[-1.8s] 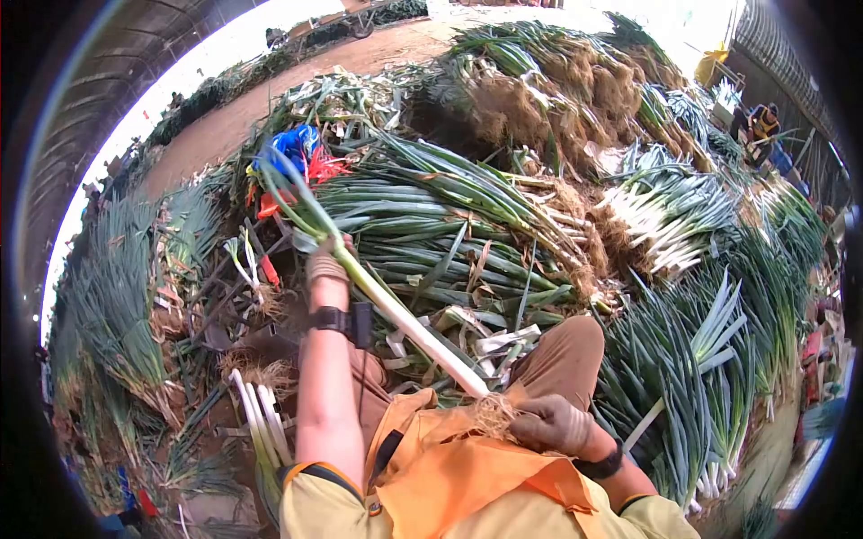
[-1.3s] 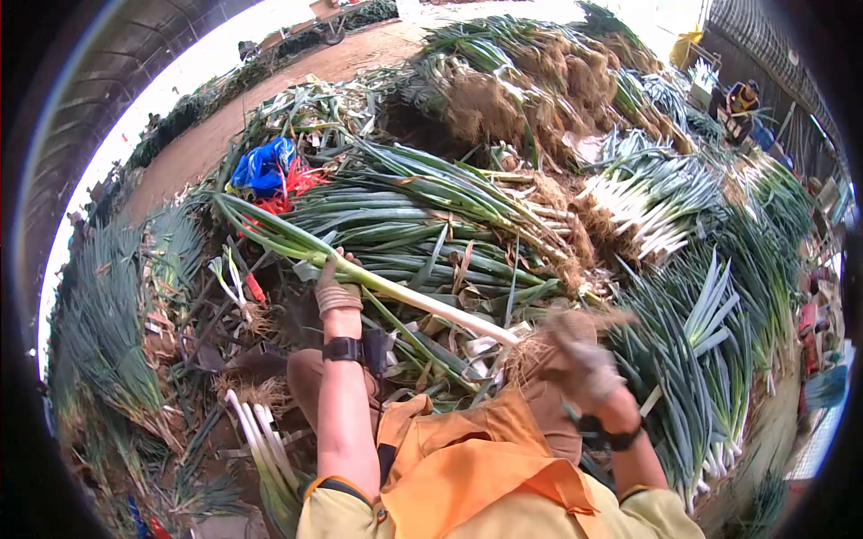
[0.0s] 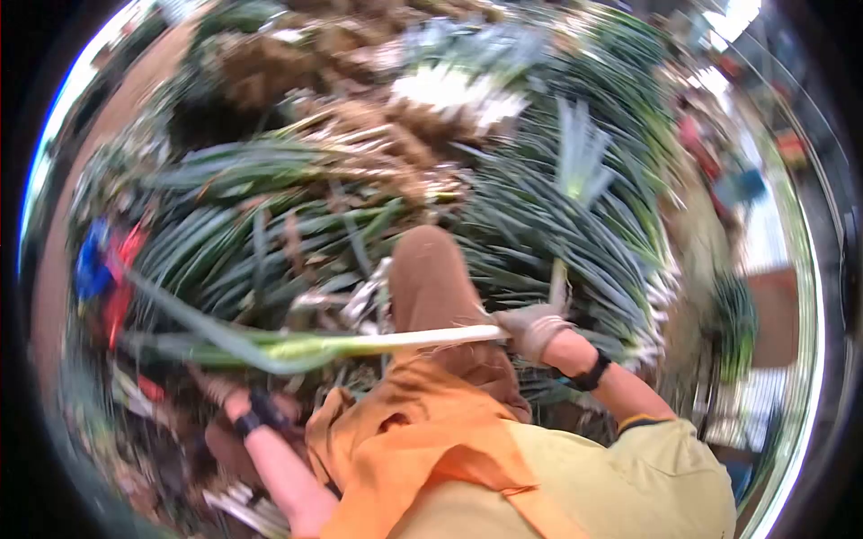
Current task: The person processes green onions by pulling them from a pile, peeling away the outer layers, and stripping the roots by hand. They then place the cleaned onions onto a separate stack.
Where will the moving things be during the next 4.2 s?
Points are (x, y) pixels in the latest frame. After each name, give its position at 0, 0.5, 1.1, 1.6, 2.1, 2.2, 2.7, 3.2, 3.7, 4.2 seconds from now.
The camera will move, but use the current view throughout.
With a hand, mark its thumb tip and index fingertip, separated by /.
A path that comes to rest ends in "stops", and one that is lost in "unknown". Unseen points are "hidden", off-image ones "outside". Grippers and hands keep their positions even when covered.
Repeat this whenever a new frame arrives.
green onion with long white stalk: (317, 348) (521, 281) (560, 324) hidden hidden hidden hidden hidden hidden hidden
large green onion: hidden hidden (264, 169) (266, 173) (228, 286) (242, 290) (221, 316) (220, 318) (229, 314) (227, 310)
left hand: (188, 360)/(207, 334) (408, 289)/(416, 262) (293, 329)/(295, 320) (259, 332)/(264, 330) (244, 302)/(262, 298) (243, 298)/(258, 295) (226, 330)/(234, 332) (316, 352)/(322, 354) (266, 328)/(267, 335) (244, 320)/(253, 325)
right hand: (510, 338)/(504, 328) (627, 288)/(620, 287) (396, 210)/(387, 200) (359, 192)/(366, 184) (322, 383)/(329, 371) (291, 333)/(297, 328) (344, 357)/(349, 348) (316, 381)/(324, 371) (326, 380)/(336, 370) (333, 386)/(338, 374)

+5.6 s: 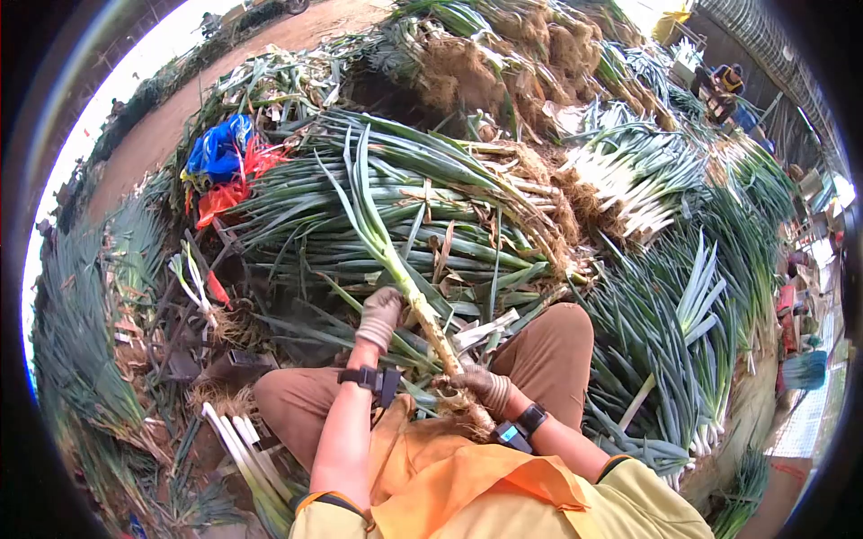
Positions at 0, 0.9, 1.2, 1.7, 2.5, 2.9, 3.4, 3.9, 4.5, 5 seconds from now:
large green onion: (398, 269) (390, 278) (384, 273) (381, 275) (398, 280) (365, 290) (263, 257) (207, 248) (257, 340) (258, 347)
peeled outer onion layers: hidden hidden hidden hidden (428, 369) (407, 408) (363, 354) (347, 305) (441, 403) (578, 411)
left hand: (397, 294)/(405, 300) (417, 351)/(419, 351) (393, 302)/(393, 306) (392, 292)/(391, 292) (451, 424)/(457, 415) (353, 251)/(361, 254) (247, 201)/(244, 202) (180, 209)/(183, 216) (224, 293)/(225, 301) (220, 319)/(227, 328)
right hand: (452, 378)/(437, 382) (427, 382)/(425, 380) (441, 381)/(444, 379) (420, 394)/(425, 385) (427, 387)/(427, 383) (425, 408)/(434, 389) (427, 395)/(424, 391) (362, 320)/(350, 262) (470, 431)/(459, 430) (581, 402)/(574, 401)

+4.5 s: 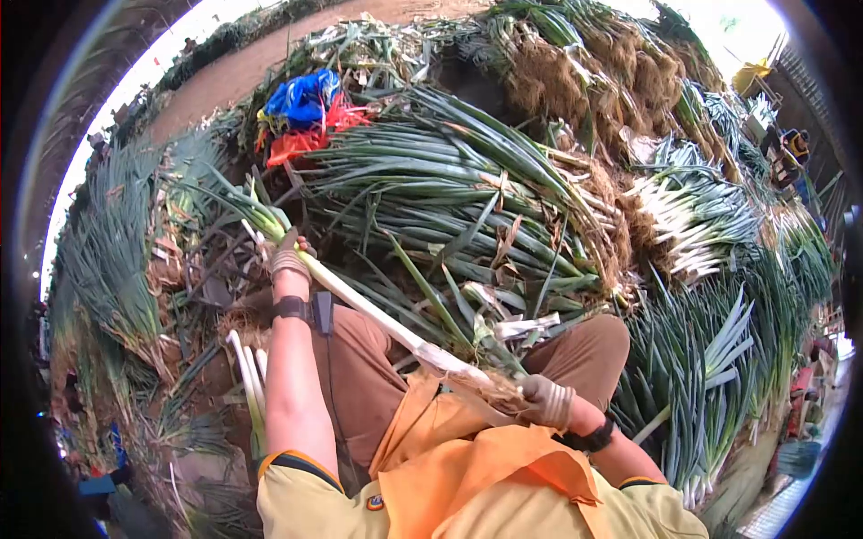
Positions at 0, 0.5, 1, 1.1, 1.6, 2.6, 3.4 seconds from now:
large green onion: (321, 272) (310, 284) (265, 258) (274, 269) (332, 249) (399, 258) (398, 272)
peeled outer onion layers: (472, 380) (602, 416) (499, 275) stops
left hand: (292, 225)/(291, 232) (280, 249)/(284, 259) (250, 224)/(251, 229) (244, 225)/(252, 226) (298, 207)/(318, 203) (385, 209)/(382, 202) (387, 224)/(373, 221)
right hand: (503, 405)/(492, 403) (615, 395)/(607, 395) (441, 367)/(431, 341) (440, 395)/(432, 367) (482, 402)/(469, 396) (490, 408)/(482, 398) (482, 431)/(477, 422)

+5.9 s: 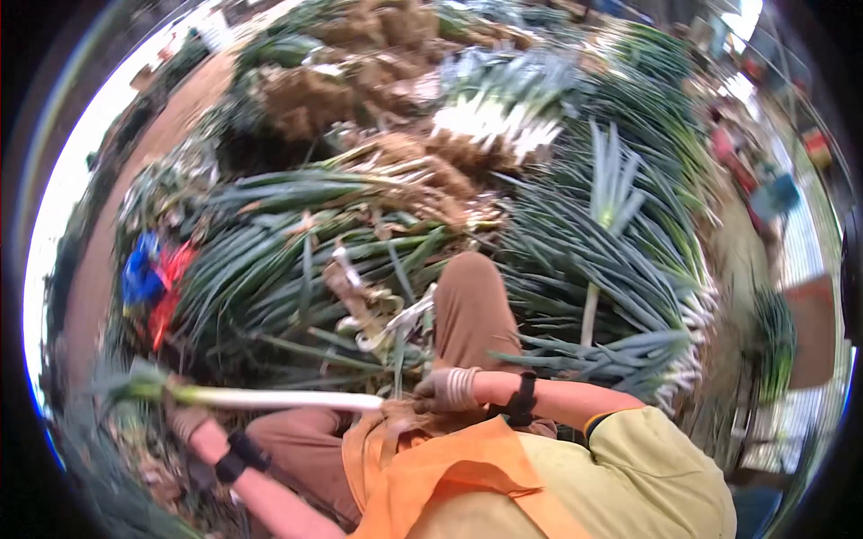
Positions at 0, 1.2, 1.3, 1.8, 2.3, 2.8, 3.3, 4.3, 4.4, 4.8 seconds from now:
large green onion: (222, 398) (639, 297) (641, 322) (616, 337) (627, 320) (612, 349) (614, 356) (597, 369) (600, 366) (600, 355)
left hand: (166, 387)/(172, 378) (561, 287)/(568, 273) (575, 318)/(578, 309) (554, 337)/(551, 309) (564, 354)/(565, 354) (561, 311)/(564, 302) (568, 321)/(569, 320) (541, 323)/(543, 324) (541, 324)/(543, 324) (533, 323)/(534, 320)
right hand: (421, 411)/(419, 407) (710, 326)/(715, 319) (698, 325)/(703, 324) (662, 350)/(644, 362) (637, 328)/(641, 331) (690, 342)/(674, 353) (671, 356)/(659, 361) (656, 361)/(651, 377) (663, 361)/(655, 377) (643, 351)/(654, 363)

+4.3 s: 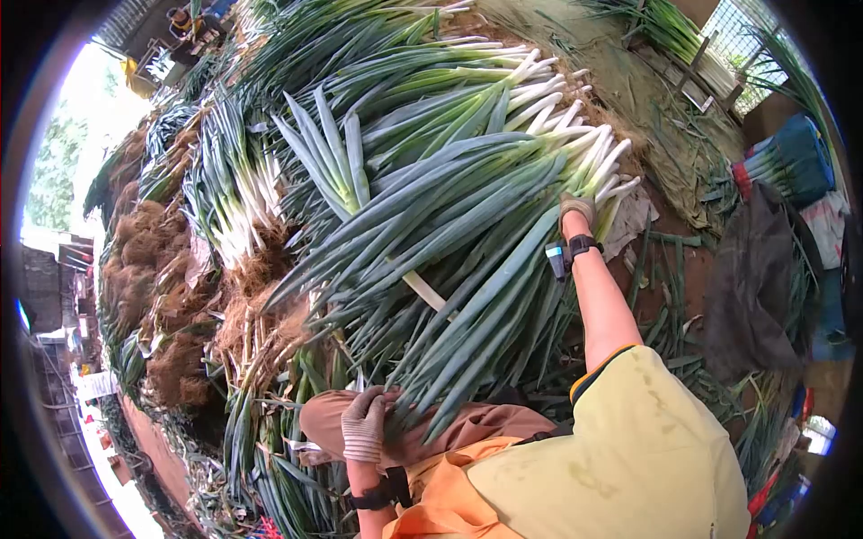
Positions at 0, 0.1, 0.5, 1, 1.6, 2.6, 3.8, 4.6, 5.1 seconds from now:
large green onion: (519, 269) (514, 271) (495, 280) (470, 309) hidden hidden hidden hidden hidden
green onion with fanned leaves and roots: (361, 216) (361, 216) (361, 216) (361, 216) (317, 243) (248, 336) (245, 385) (278, 497) outside
left hand: (381, 398)/(385, 391) (381, 399)/(385, 391) (373, 409)/(376, 400) (369, 460)/(369, 449) (349, 504)/(350, 495) (317, 501)/(319, 495) (277, 465)/(267, 456) outside outside
right hand: (557, 194)/(573, 206) (561, 192)/(574, 206) (525, 226)/(551, 212) (454, 294)/(462, 283) (334, 279)/(344, 275) (321, 385)/(321, 386) (287, 421)/(292, 423) (269, 500)/(268, 495) outside

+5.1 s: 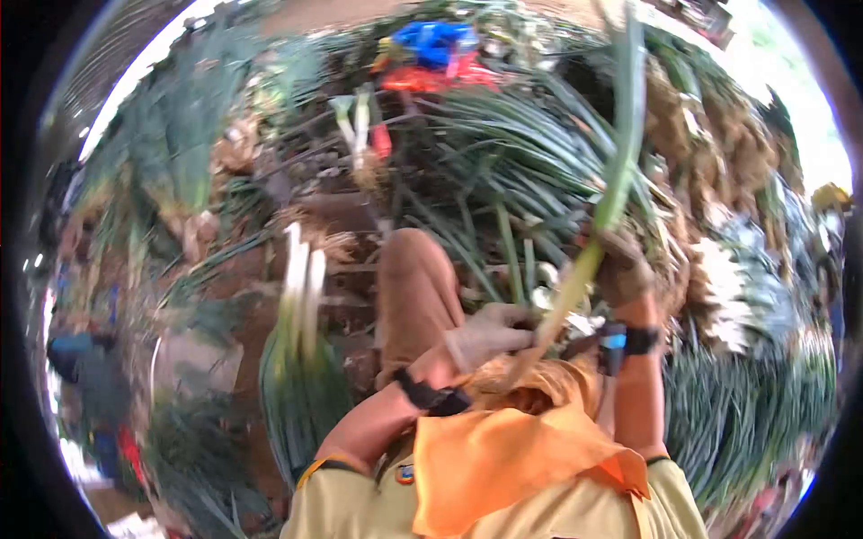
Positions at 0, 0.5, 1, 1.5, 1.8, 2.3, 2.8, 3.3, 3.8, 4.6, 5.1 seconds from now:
green onion with fanned leaves and roots: (607, 218) (673, 231) (749, 406) (688, 453) (681, 457) stops
green onion with yellowish stalk: hidden hidden (648, 193) (648, 193) (652, 186) (647, 192) (632, 215) (611, 230) (557, 219) (516, 214) (505, 184)
green onion with dry brown skin: hidden hidden (636, 201) (636, 201) (636, 196) (630, 199) (617, 215) (615, 227) stops
left hand: (534, 342)/(539, 335) (489, 369)/(489, 368) (514, 311)/(518, 297) (543, 278)/(544, 273) (535, 262)/(532, 259) (576, 259)/(573, 256) (578, 249)/(577, 246) (613, 233)/(614, 244) (547, 267)/(555, 270) (527, 270)/(529, 273) (517, 135)/(527, 133)
right hand: (604, 232)/(590, 218) (686, 209)/(676, 208) (749, 394)/(745, 394) (686, 417)/(692, 422) (666, 287)/(683, 278) (638, 256)/(639, 258) (585, 269)/(586, 270) (548, 354)/(556, 334) (560, 329)/(551, 333) (548, 328)/(548, 332) (588, 268)/(576, 270)

